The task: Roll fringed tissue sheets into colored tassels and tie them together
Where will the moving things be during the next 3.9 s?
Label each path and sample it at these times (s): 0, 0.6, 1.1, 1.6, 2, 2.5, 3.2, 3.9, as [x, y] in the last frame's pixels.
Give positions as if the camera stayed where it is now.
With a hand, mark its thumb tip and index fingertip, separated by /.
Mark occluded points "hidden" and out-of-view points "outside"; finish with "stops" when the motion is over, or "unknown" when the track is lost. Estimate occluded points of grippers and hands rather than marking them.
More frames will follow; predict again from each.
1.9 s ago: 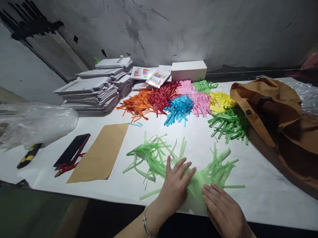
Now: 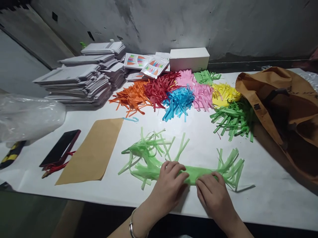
light green fringed tissue sheet: [193, 175] [193, 177] [189, 176] [188, 182] [197, 183] [191, 183] [193, 185] [197, 184]
left hand: [182, 177]/[188, 175] [178, 175]/[179, 180] [178, 171]/[178, 175] [183, 180]/[185, 185] [182, 179]/[183, 183] [182, 177]/[183, 179] [186, 181]/[186, 185] [189, 183]/[190, 188]
right hand: [201, 184]/[195, 185] [207, 177]/[206, 183] [201, 178]/[196, 179] [197, 184]/[194, 189] [214, 187]/[210, 188] [204, 185]/[200, 184] [204, 188]/[199, 191] [209, 186]/[201, 186]

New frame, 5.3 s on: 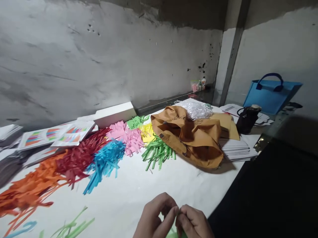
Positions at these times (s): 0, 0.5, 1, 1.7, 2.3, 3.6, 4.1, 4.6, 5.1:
light green fringed tissue sheet: [175, 233] [190, 208] [190, 207] outside outside outside outside outside outside
right hand: [178, 214]/[179, 231] [189, 185]/[190, 198] [191, 188]/[189, 198] [160, 228]/outside outside outside outside unknown

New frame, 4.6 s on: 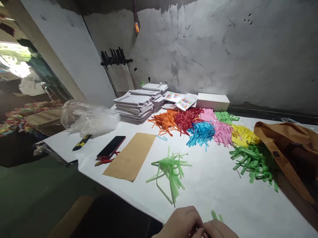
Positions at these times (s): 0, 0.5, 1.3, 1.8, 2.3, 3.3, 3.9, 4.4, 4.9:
light green fringed tissue sheet: [216, 218] [172, 170] hidden hidden hidden [181, 139] stops
left hand: [197, 231]/[199, 232] [150, 158]/[150, 159] [223, 143]/[227, 142] [221, 139]/[221, 139] [234, 142]/[233, 144] [236, 143]/[236, 146] [236, 143]/[236, 147] [238, 147]/[234, 147] [239, 145]/[234, 148]

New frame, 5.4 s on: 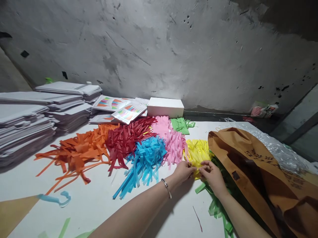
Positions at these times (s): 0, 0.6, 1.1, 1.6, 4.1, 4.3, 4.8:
yellow fringed tissue sheet: [197, 158] [198, 158] [197, 158] [196, 158] outside hidden hidden
left hand: [197, 167]/[196, 170] [196, 167]/[195, 169] [196, 166]/[194, 170] [196, 167]/[195, 171] outside outside unknown

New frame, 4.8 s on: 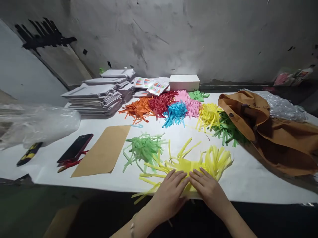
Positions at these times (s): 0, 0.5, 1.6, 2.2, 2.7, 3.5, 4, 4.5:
yellow fringed tissue sheet: [189, 171] [200, 176] [187, 172] [190, 174] [190, 170] [187, 172] [189, 169] [186, 172]
left hand: [182, 195]/[189, 181] [184, 185]/[190, 187] [180, 188]/[186, 187] [178, 179]/[181, 183] [180, 165]/[178, 169] [178, 176]/[180, 178] [179, 166]/[177, 172] [183, 172]/[183, 176]
right hand: [197, 184]/[188, 178] [224, 190]/[211, 173] [193, 190]/[188, 182] [202, 177]/[200, 181] [198, 167]/[197, 166] [196, 175]/[194, 177] [198, 168]/[196, 169] [189, 174]/[188, 178]

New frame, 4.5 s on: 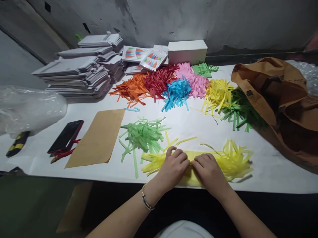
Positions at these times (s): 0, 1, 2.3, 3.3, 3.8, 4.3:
yellow fringed tissue sheet: [191, 162] [191, 163] [196, 158] [292, 204] [285, 189] [284, 184]
right hand: [195, 164]/[194, 168] [195, 163]/[194, 167] [203, 153]/[199, 158] [313, 212]/[289, 206] [286, 185]/[289, 180] [291, 182]/[284, 171]

